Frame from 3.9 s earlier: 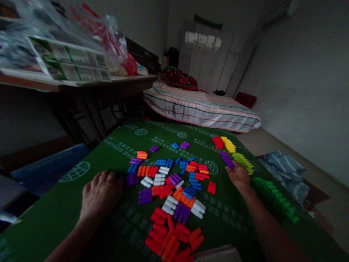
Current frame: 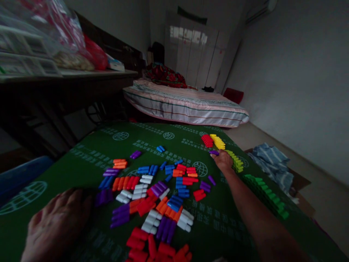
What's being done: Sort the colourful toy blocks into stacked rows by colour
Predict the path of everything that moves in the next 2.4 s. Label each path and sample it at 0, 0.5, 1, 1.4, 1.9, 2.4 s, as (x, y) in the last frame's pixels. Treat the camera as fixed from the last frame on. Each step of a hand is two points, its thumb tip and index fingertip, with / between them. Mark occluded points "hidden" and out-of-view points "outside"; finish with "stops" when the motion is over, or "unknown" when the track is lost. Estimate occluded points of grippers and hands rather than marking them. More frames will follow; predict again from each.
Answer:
small purple block: (214, 153) (215, 153) (216, 161) hidden hidden hidden
two-peg purple block: (206, 186) (206, 186) (206, 186) (207, 193) (209, 190) (204, 194)
narrow purple block: (212, 180) (212, 180) (212, 180) (209, 181) (207, 185) (202, 189)
three-peg purple block: (104, 197) (104, 197) (104, 197) (104, 197) (108, 203) (102, 209)
left hand: (86, 200)/(85, 193) (88, 198)/(84, 192) (91, 199)/(87, 196) (88, 205)/(86, 200) (103, 206)/(100, 201) (110, 210)/(108, 203)
right hand: (212, 154)/(217, 154) (212, 155)/(217, 154) (212, 163)/(215, 158) (206, 184)/(209, 176) (202, 190)/(206, 180) (199, 192)/(200, 185)

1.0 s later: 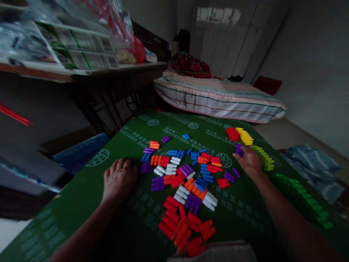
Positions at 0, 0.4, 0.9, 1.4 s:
narrow purple block: (236, 173) (232, 169) (230, 172) (225, 175)
left hand: (136, 165)/(132, 162) (134, 169)/(132, 165) (144, 171)/(141, 168) (150, 174)/(147, 170)
right hand: (235, 153)/(239, 149) (228, 171)/(231, 166) (224, 176)/(228, 169) (221, 177)/(222, 171)

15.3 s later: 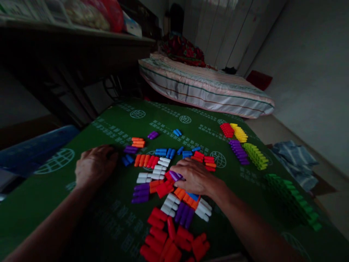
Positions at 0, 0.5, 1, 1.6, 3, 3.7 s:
three-peg purple block: (176, 175) (221, 181) (222, 194) (223, 187) stops
purple toy block: (131, 150) (131, 150) (131, 150) (128, 149) (210, 198) (225, 243)
right hand: (177, 183)/(172, 175) (224, 186)/(212, 173) (224, 198)/(214, 186) (232, 203)/(229, 195) (218, 217)/(212, 195) (229, 254)/(215, 241)

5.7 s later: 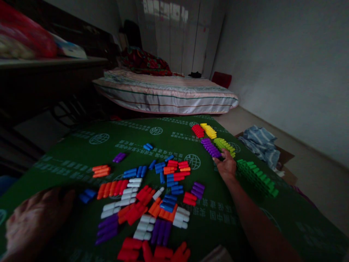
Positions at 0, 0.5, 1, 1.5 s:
right hand: (214, 157)/(220, 149) (215, 157)/(221, 148) (214, 159)/(222, 149) (203, 187)/(199, 178)

